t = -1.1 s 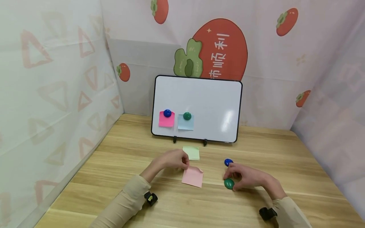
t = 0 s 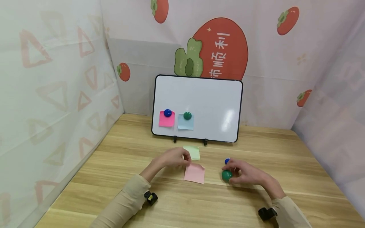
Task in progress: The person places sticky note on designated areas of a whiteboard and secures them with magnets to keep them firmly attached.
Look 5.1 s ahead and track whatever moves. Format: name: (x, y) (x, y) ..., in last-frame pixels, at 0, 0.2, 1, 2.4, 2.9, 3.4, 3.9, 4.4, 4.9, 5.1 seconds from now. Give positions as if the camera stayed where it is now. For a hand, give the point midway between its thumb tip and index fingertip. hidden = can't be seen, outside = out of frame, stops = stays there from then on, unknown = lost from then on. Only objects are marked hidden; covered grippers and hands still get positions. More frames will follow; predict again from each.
light pink sticky note: (194, 174) (196, 171) (200, 154) (207, 132) (206, 127) (206, 124) stops
round green magnet: (226, 175) (226, 175) (226, 175) (227, 176) (226, 176) (226, 175) (223, 170) (217, 154) (212, 139) (210, 134)
left hand: (189, 166) (190, 163) (195, 146) (203, 125) (202, 119) (202, 117) stops
right hand: (226, 177) (226, 176) (226, 177) (226, 178) (226, 178) (226, 178) (222, 172) (217, 157) (212, 141) (210, 136)

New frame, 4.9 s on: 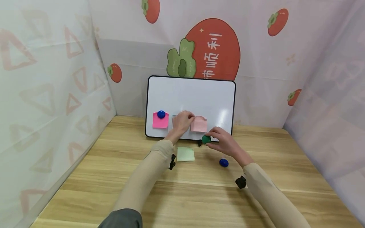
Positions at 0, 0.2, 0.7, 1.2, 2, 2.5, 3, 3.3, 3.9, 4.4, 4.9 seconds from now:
round green magnet: (206, 139) (204, 135) (201, 125) (199, 120) stops
left hand: (195, 117) (195, 117) (195, 117) (195, 117) (195, 117) (195, 117) (195, 117) (194, 117) (193, 119) (191, 126) (189, 136)
right hand: (207, 142) (205, 137) (201, 127) (199, 121) (199, 119) (199, 119) (199, 118) (199, 119) (200, 124) (200, 129) (204, 135)

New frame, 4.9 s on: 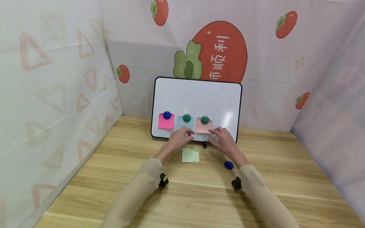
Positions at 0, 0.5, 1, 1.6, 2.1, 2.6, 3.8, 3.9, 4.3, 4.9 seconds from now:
left hand: (194, 137) (191, 140) (188, 144) (187, 149) stops
right hand: (209, 136) (210, 141) (212, 146) (218, 153) (222, 158) (225, 162) (230, 163) stops

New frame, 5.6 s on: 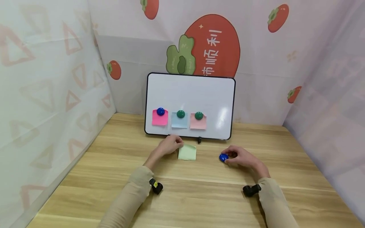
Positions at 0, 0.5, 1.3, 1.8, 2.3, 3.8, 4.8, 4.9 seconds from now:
light green sticky note: (187, 152) (191, 147) (199, 140) (206, 135) (215, 129) (218, 122) stops
round blue magnet: (224, 158) (224, 158) (224, 157) (224, 157) (224, 157) (223, 156) (221, 144) (221, 142)
left hand: (183, 145) (187, 140) (195, 133) (203, 127) (212, 122) (215, 115) stops
right hand: (224, 158) (225, 158) (224, 158) (224, 158) (224, 158) (224, 157) (221, 145) (221, 143)

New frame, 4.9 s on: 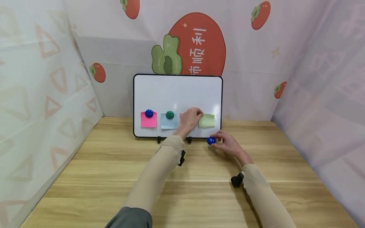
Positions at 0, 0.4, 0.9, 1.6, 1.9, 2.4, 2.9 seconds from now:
round blue magnet: (211, 141) (211, 132) (210, 123) (208, 117) stops
right hand: (211, 142) (211, 134) (211, 125) (209, 118) stops

